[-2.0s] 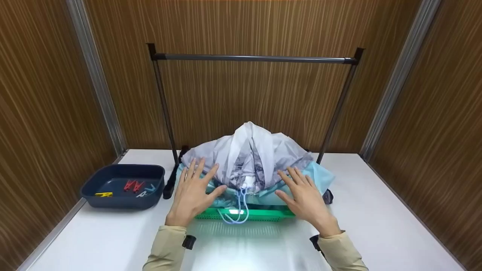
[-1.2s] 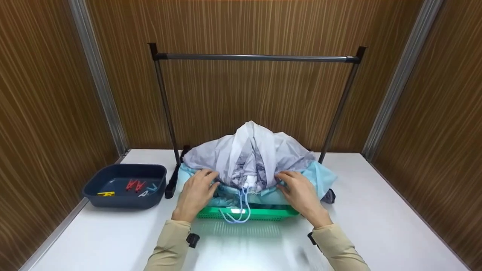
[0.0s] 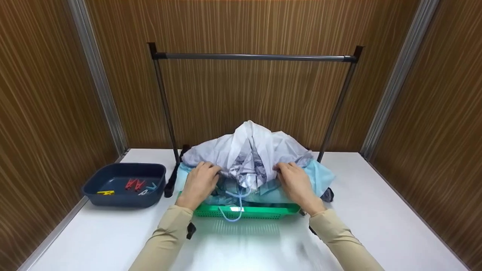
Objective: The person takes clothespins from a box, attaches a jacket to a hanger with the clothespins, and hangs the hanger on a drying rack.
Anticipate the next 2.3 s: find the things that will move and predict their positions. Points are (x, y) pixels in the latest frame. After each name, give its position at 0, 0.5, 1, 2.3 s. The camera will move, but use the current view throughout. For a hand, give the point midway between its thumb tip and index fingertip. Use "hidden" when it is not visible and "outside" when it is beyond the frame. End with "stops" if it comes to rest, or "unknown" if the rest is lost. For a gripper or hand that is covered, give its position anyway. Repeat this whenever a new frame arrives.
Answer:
lavender jacket on a blue hanger: (249, 153) (247, 148) (248, 147) (248, 136)
left hand: (224, 171) (220, 157) (217, 148) (220, 180)
right hand: (279, 169) (290, 155) (294, 152) (309, 142)

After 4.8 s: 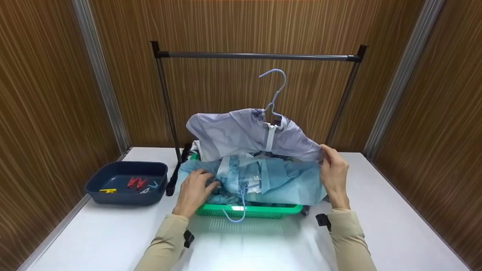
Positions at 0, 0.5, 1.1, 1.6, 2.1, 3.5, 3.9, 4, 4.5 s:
left hand: (222, 179) (219, 176) (184, 164) (160, 167) (155, 183) (154, 185) stops

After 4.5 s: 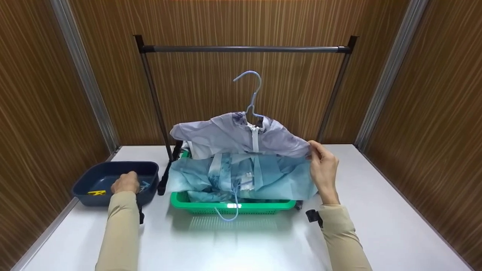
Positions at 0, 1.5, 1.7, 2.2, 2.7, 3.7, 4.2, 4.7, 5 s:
gray clothespin: hidden (129, 165) (134, 161) (164, 144) (199, 133) (264, 123) (279, 125) (281, 122) (282, 121)
left hand: (141, 183) (134, 160) (138, 157) (167, 141) (203, 135) (266, 121) (281, 122) (283, 125) (285, 122)

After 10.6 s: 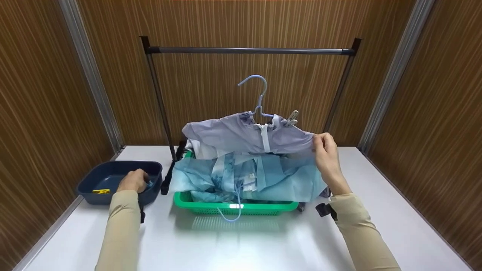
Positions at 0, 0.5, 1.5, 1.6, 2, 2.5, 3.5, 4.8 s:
light blue clothespin: (149, 183) (149, 183) (150, 181) (149, 182) (147, 182) (145, 171) (145, 160) (179, 130)

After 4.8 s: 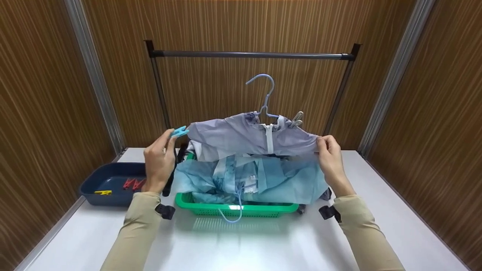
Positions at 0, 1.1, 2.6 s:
light blue clothespin: (180, 132) (220, 118) (228, 117)
left hand: (178, 132) (221, 117) (214, 128)

